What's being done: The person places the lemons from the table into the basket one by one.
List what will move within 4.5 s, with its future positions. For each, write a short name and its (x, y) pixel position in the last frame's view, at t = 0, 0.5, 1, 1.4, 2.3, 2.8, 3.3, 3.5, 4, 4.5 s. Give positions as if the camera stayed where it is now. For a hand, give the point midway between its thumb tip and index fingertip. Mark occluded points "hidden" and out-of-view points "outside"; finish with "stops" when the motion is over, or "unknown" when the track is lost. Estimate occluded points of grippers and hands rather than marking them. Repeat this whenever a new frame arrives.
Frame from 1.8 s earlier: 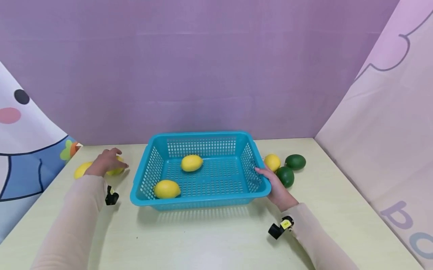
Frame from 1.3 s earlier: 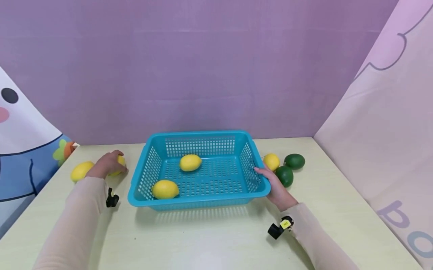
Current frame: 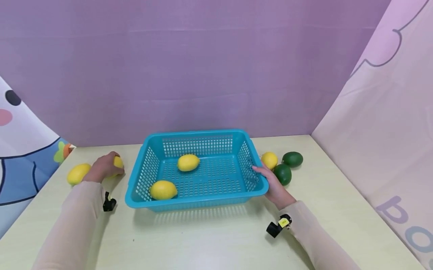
yellow lemon: (114, 166) (113, 164) (112, 162) (117, 156) (125, 147) (128, 142) (134, 137) (136, 135) (146, 133) (158, 133)
left hand: (119, 164) (117, 163) (116, 161) (122, 156) (131, 148) (133, 142) (138, 136) (141, 134) (152, 132) (163, 133)

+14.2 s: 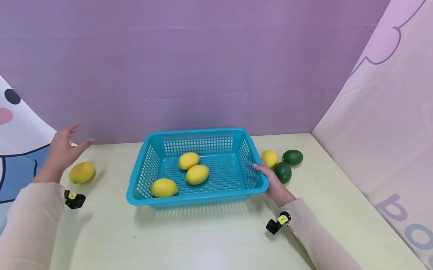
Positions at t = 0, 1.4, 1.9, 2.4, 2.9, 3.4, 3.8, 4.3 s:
yellow lemon: (82, 173) (83, 172) (82, 170) (81, 168) (80, 166) (84, 161) stops
left hand: (82, 130) (83, 163) unknown

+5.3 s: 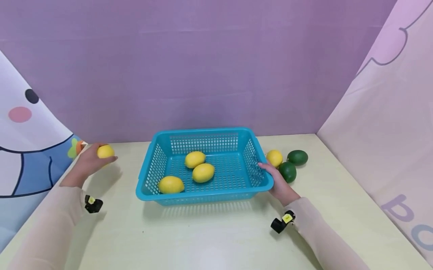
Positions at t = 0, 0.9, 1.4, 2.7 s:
yellow lemon: (106, 152) (132, 140) (143, 136) (194, 125)
left hand: (111, 152) (138, 140) (149, 136) (201, 127)

